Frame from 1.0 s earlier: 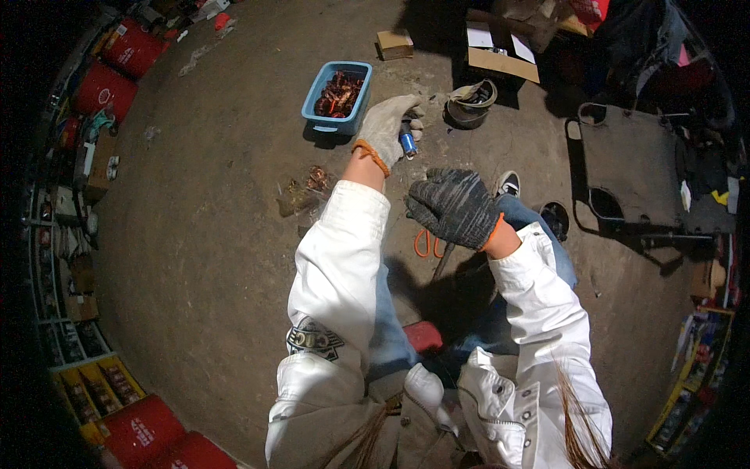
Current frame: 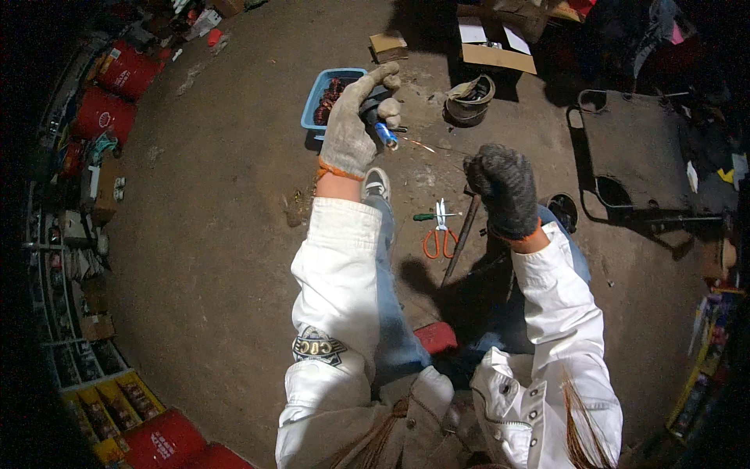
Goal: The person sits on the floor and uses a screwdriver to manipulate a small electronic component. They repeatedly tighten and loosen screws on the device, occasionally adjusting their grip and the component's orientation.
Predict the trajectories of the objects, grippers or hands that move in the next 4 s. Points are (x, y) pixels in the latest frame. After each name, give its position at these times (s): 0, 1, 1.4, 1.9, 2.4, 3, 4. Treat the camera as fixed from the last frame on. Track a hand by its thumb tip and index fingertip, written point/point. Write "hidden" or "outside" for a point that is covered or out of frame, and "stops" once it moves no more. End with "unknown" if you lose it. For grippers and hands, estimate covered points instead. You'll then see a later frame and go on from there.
small motor component with blue end: (382, 130) (338, 113) (312, 118) (236, 126) (273, 116) (337, 104) (394, 118)
left hand: (365, 75)/(389, 67) (309, 76)/(320, 70) (265, 84)/(281, 68) (197, 125)/(197, 112) (320, 27)/outside (284, 77)/(297, 46) (375, 71)/(379, 63)
right hand: (471, 178)/(469, 171) (437, 190)/(435, 146) (430, 209)/(405, 204) (508, 110)/(505, 99) (626, 137)/(628, 120) (516, 106)/(505, 89) (420, 157)/(407, 139)

